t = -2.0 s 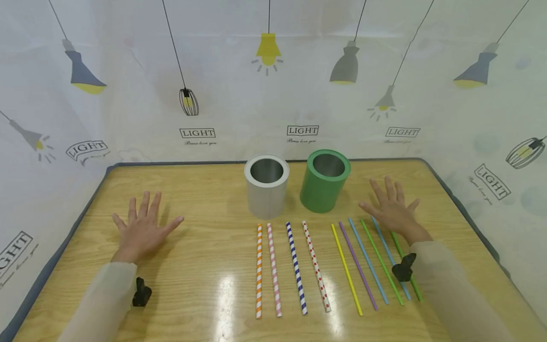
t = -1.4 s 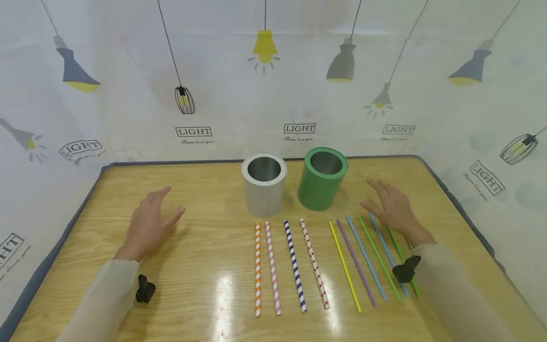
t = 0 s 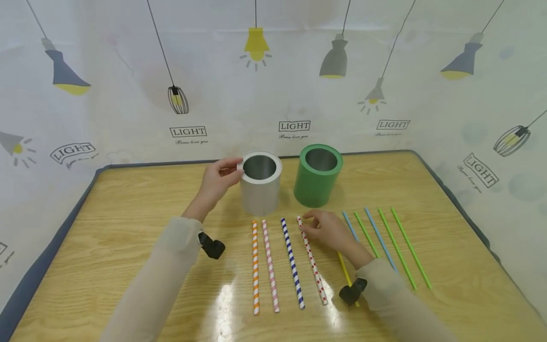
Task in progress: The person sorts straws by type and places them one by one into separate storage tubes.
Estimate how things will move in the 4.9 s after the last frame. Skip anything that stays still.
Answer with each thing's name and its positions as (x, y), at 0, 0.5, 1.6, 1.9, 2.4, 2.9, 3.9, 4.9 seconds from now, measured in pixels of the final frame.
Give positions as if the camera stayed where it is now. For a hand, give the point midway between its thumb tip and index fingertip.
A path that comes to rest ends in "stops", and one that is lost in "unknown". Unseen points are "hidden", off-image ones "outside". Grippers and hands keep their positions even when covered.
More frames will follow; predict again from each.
white straw with red hearts: (312, 260) (312, 260) (312, 233) (310, 211) (294, 166) (275, 134) (256, 172) (253, 172)
right hand: (301, 220) (298, 222) (297, 197) (295, 176) (287, 129) (275, 96) (251, 146) (250, 155)

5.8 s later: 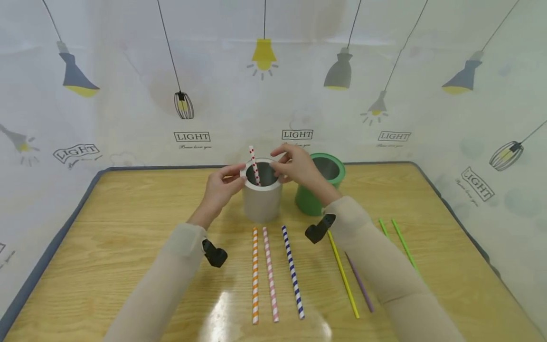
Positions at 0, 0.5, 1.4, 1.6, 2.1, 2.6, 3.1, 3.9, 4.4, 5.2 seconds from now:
navy and white striped straw: (292, 272) (292, 272) (292, 272) (292, 271) (293, 271) (295, 270) (300, 262) (299, 230) (292, 203) (278, 152)
right hand: (271, 162) (287, 183) (284, 225) (283, 227) (282, 229) (284, 229) (288, 220) (291, 190) (286, 162) (277, 110)

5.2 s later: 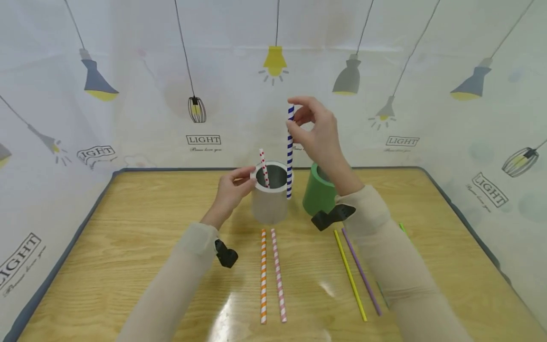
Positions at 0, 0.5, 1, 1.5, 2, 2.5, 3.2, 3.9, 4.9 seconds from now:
navy and white striped straw: (290, 154) (280, 149) (278, 173) (274, 177) (270, 178) stops
right hand: (289, 114) (280, 112) (273, 140) (270, 151) (268, 156) (266, 156) (269, 159) (289, 180) (281, 226)

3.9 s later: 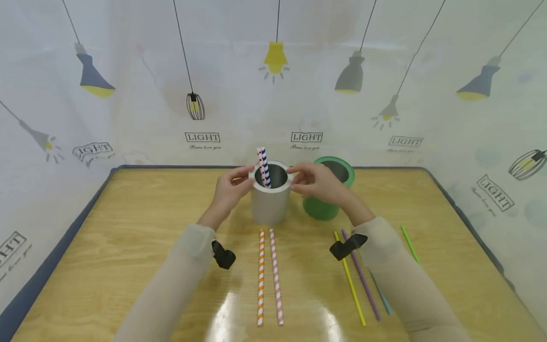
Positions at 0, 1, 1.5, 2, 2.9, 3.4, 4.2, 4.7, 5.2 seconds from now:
pink and white striped straw: (276, 276) (276, 276) (276, 276) (276, 276) (283, 274) (284, 274) (286, 272) (288, 262) (296, 242)
right hand: (288, 180) (280, 226) (274, 230) (271, 232) (273, 232) (274, 232) (276, 229) (281, 218) (289, 197)

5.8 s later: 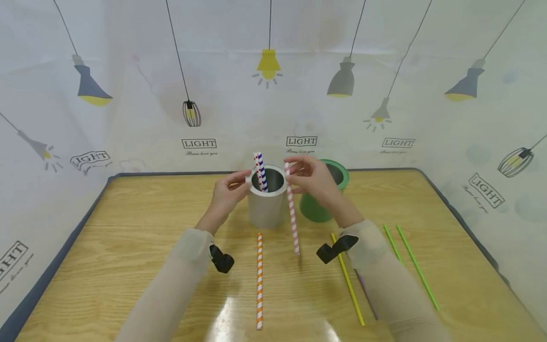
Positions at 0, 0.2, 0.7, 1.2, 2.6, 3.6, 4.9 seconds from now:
pink and white striped straw: (292, 210) (291, 195) (286, 159) (280, 147) (269, 179) stops
right hand: (285, 169) (284, 156) (282, 121) (285, 109) (266, 157) (271, 162) (279, 211)

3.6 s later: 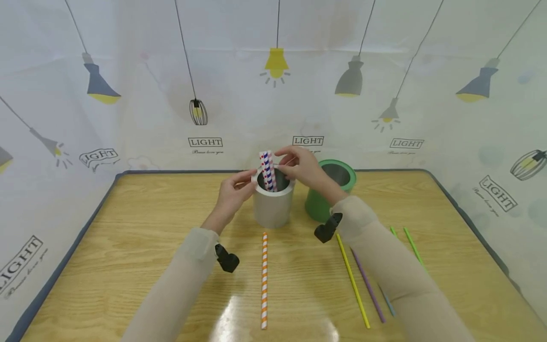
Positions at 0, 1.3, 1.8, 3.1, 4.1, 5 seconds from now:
orange and white striped straw: (264, 280) (264, 280) (264, 280) (264, 279) (279, 278) (289, 249)
right hand: (277, 161) (285, 211) (277, 226) (265, 234) (266, 236) (277, 210)

